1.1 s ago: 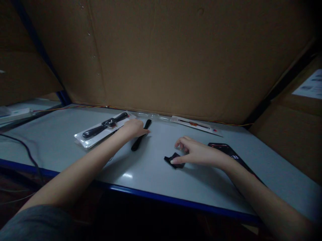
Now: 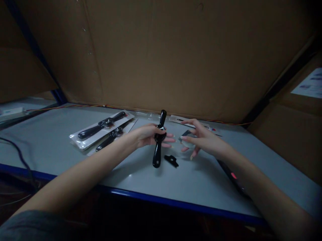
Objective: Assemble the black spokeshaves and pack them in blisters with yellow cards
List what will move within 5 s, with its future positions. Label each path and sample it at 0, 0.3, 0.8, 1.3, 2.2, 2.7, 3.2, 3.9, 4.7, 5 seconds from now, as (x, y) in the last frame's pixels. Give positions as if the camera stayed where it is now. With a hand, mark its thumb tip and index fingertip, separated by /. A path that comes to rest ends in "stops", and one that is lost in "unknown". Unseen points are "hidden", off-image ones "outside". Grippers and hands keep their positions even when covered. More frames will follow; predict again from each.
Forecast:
black two-handled spokeshave body: (160, 135) (164, 145) (167, 150) (168, 151) (161, 145) (163, 148) (163, 147) (164, 148) stops
flat slotted steel blade: (187, 137) (186, 139) (170, 148) (170, 149) (165, 144) (166, 146) (168, 148) (169, 150) hidden hidden
small black cap iron: (171, 161) (171, 161) (171, 161) (171, 161) (178, 142) (162, 148) (163, 146) (164, 147) (164, 148) hidden
small silver thumb screw: (191, 141) (191, 141) (191, 141) (191, 141) (191, 141) (191, 141) (191, 141) (189, 141) (168, 146) (169, 146)
left hand: (168, 133)/(168, 131) (167, 134)/(173, 138) (171, 141)/(176, 142) (173, 146)/(176, 141) (165, 135)/(168, 137) (165, 137)/(169, 140) (166, 139)/(170, 140) (165, 152)/(170, 142) (171, 155)/(174, 147) (171, 157)/(175, 148)
right hand: (179, 138)/(181, 125) (184, 143)/(181, 126) (168, 152)/(172, 140) (166, 149)/(170, 134) (176, 145)/(177, 138) (164, 145)/(166, 143) (182, 134)/(183, 130) (188, 141)/(189, 139) (171, 149)/(164, 149) (171, 150)/(164, 151)

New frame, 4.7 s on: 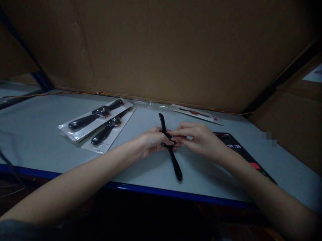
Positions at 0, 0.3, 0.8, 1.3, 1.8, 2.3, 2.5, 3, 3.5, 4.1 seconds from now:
left hand: (174, 146)/(178, 137) (174, 148)/(179, 138) (174, 147)/(178, 136) (176, 148)/(180, 137) (172, 144)/(176, 130) stops
right hand: (175, 139)/(166, 139) (175, 140)/(166, 141) (173, 140)/(169, 141) (171, 132)/(172, 137) (172, 134)/(175, 145) (173, 133)/(177, 144) (175, 130)/(178, 140) (176, 130)/(179, 141) (175, 130)/(178, 141) (173, 136)/(174, 137)

